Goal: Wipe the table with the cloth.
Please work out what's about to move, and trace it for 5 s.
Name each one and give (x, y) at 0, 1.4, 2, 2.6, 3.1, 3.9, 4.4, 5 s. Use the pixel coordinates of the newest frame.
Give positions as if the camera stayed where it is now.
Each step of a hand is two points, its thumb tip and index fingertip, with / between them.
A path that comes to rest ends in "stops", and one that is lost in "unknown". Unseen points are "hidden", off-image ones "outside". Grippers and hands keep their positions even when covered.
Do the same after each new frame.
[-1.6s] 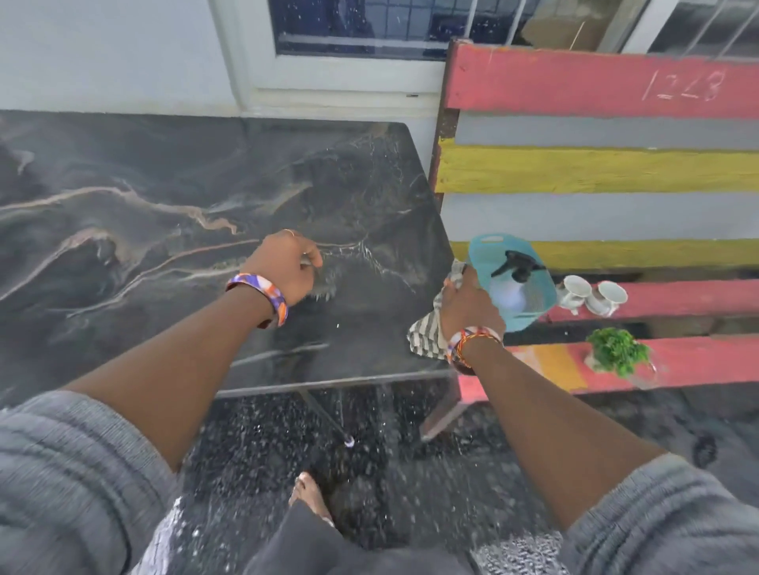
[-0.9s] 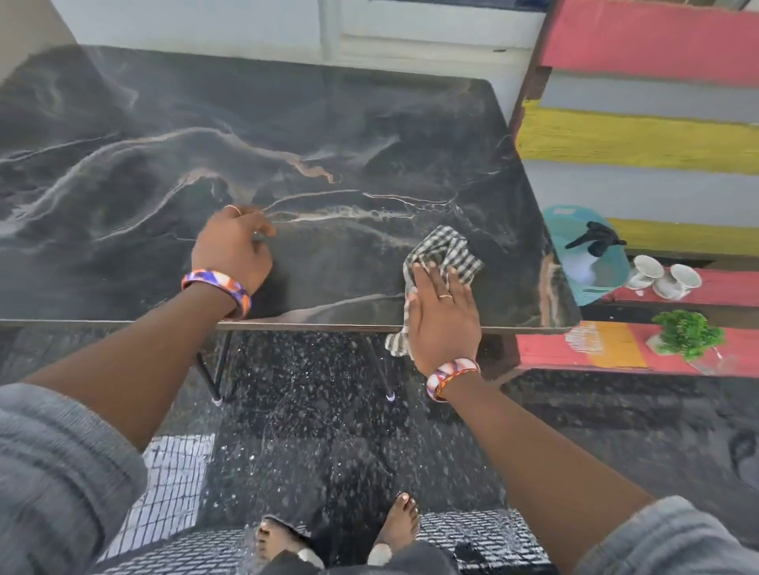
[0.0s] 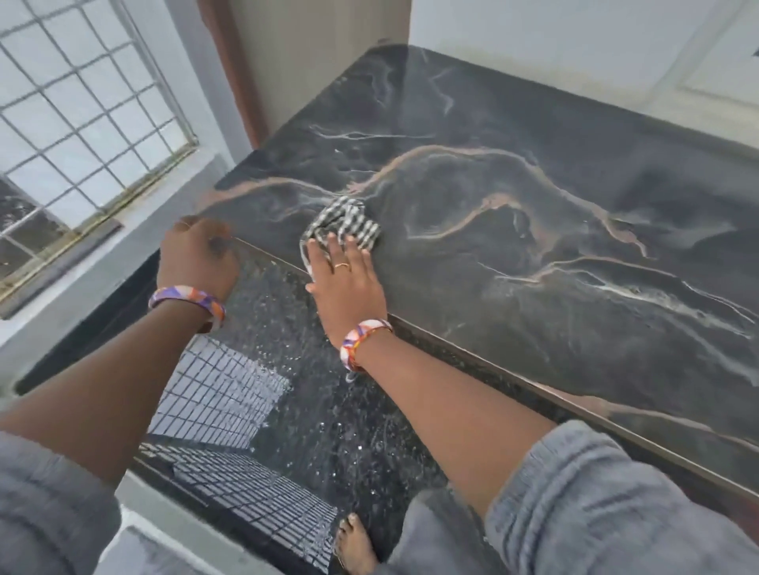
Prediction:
black and white checkered cloth: (340, 230) (418, 51) (320, 158) (212, 212) (378, 303) outside outside outside
left hand: (223, 245)/(228, 233) (309, 73)/(319, 75) (262, 94)/(258, 103) (153, 259)/(167, 253) (378, 372)/(379, 372) unknown
right hand: (313, 294)/(318, 250) (396, 59)/(405, 45) (278, 121)/(272, 126) (210, 233)/(176, 230) (417, 330)/(363, 326) unknown

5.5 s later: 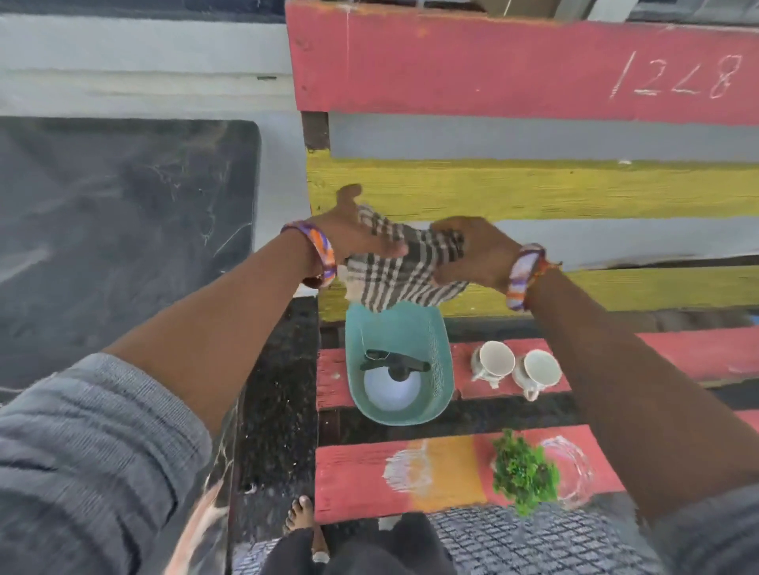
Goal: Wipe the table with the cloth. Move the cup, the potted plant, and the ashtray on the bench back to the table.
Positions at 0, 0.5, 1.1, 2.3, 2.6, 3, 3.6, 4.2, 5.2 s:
black and white checkered cloth: (401, 266) (404, 306) (390, 338) (401, 341) stops
white ceramic cup: (493, 362) (493, 362) (493, 362) (505, 363) (500, 374) (510, 266) (188, 279) outside outside
white ceramic cup: (538, 371) (538, 371) (538, 371) (526, 369) (524, 371) (614, 293) (364, 299) outside outside
left hand: (413, 246)/(380, 202) (399, 282)/(377, 271) (382, 328)/(385, 301) (514, 356)/(508, 342) (502, 365)/(508, 357) (498, 254)/(518, 265) (132, 245)/(181, 262) outside outside
right hand: (432, 276)/(431, 227) (424, 282)/(430, 284) (420, 327)/(411, 312) (527, 370)/(527, 332) (529, 375)/(525, 346) (630, 288)/(606, 276) (369, 272)/(370, 281) outside outside

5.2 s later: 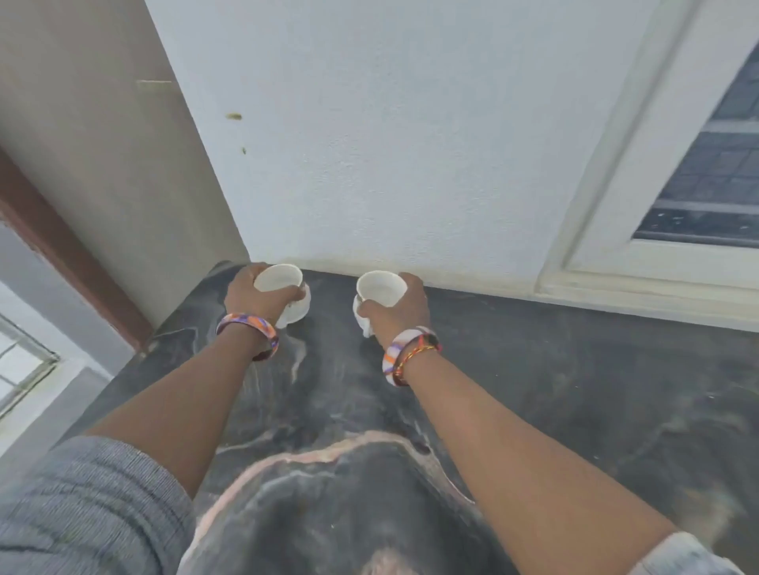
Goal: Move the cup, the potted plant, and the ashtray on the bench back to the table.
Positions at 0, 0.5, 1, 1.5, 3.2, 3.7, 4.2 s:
white ceramic cup: (282, 293) (266, 280) (267, 283) (267, 283) hidden hidden hidden
white ceramic cup: (379, 298) (330, 279) (331, 285) (331, 285) hidden hidden hidden
left hand: (309, 285)/(282, 272) (282, 273)/(250, 253) (385, 298)/(396, 277) outside outside outside unknown
right hand: (365, 303)/(391, 279) (306, 284)/(341, 260) (419, 290)/(406, 270) outside outside outside unknown

